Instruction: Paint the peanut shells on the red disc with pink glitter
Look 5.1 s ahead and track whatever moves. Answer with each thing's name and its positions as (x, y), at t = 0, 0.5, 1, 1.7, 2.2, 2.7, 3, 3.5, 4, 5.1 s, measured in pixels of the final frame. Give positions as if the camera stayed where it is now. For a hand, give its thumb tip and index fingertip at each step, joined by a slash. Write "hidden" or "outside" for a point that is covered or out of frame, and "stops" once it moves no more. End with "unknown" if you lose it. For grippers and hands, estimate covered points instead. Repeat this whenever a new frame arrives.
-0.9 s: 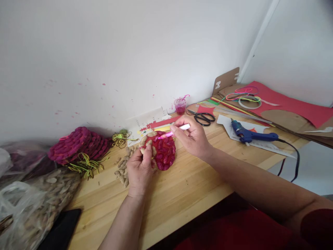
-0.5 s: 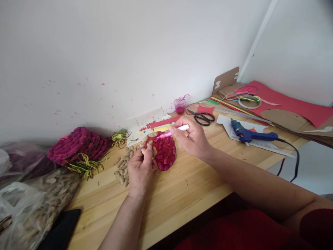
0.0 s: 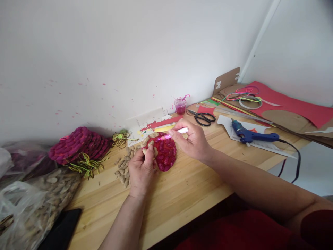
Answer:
white and pink paintbrush: (173, 134) (173, 132) (175, 130) (172, 134) (172, 138) (172, 135) (171, 137) (172, 135) (178, 126) (183, 95)
left hand: (152, 146)/(154, 157) (151, 145)/(153, 152) (151, 144)/(152, 150) (151, 145)/(154, 149) (152, 145)/(152, 154) (152, 145)/(151, 156) (152, 145)/(152, 156) (153, 145)/(153, 158) (154, 145)/(155, 152) (160, 147)/(159, 153)
right hand: (169, 131)/(174, 135) (170, 129)/(174, 132) (171, 128)/(175, 131) (169, 131)/(173, 134) (167, 137)/(170, 139) (166, 136)/(170, 138) (166, 136)/(170, 139) (169, 131)/(173, 134) (176, 120)/(179, 123) (179, 94)/(182, 97)

